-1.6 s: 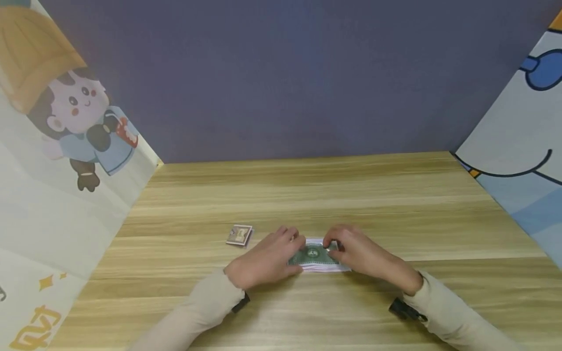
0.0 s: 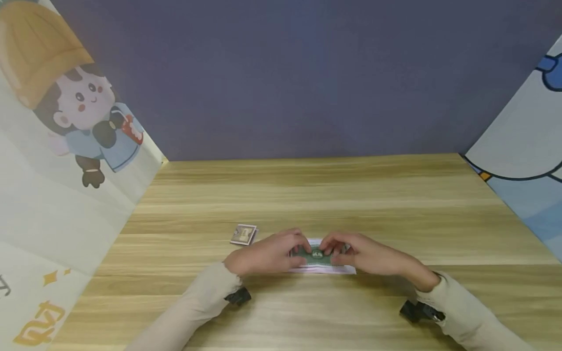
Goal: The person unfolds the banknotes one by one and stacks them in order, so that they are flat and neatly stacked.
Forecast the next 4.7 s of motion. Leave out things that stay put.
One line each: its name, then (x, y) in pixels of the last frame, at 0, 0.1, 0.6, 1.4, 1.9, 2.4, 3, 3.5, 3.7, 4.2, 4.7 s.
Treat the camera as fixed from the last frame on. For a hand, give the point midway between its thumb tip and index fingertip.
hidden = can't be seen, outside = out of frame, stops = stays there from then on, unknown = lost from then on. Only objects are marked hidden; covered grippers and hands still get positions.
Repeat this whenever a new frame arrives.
green banknote: (318, 254) (315, 253) (296, 257) stops
brown banknote: (243, 234) (243, 234) (243, 234) (243, 234) (244, 236) (240, 240) (241, 241) (256, 231) (266, 234) (293, 239) (314, 250)
left hand: (311, 259) (310, 257) (275, 233) (226, 223) (241, 236) (237, 240) (241, 240) (262, 229) (273, 226) (282, 238) (296, 250)
right hand: (328, 256) (327, 254) (309, 255) (258, 225) (249, 240) (248, 244) (250, 240) (263, 228) (274, 230) (310, 236) (335, 245)

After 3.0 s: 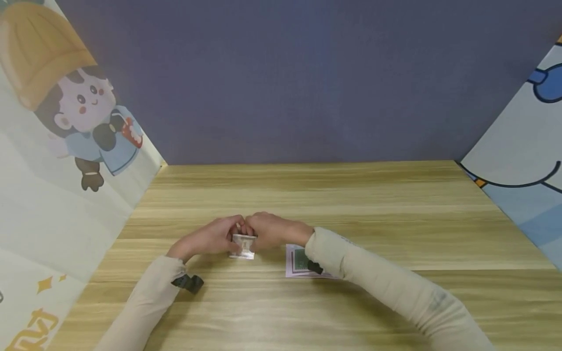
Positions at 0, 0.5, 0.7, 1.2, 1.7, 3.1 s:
brown banknote: (243, 246) (261, 236) (271, 238) (298, 243) (318, 254) (317, 262)
left hand: (243, 244) (266, 233) (278, 231) (287, 242) (300, 255) (305, 258)
right hand: (253, 245) (267, 232) (279, 234) (315, 240) (339, 250) (328, 263)

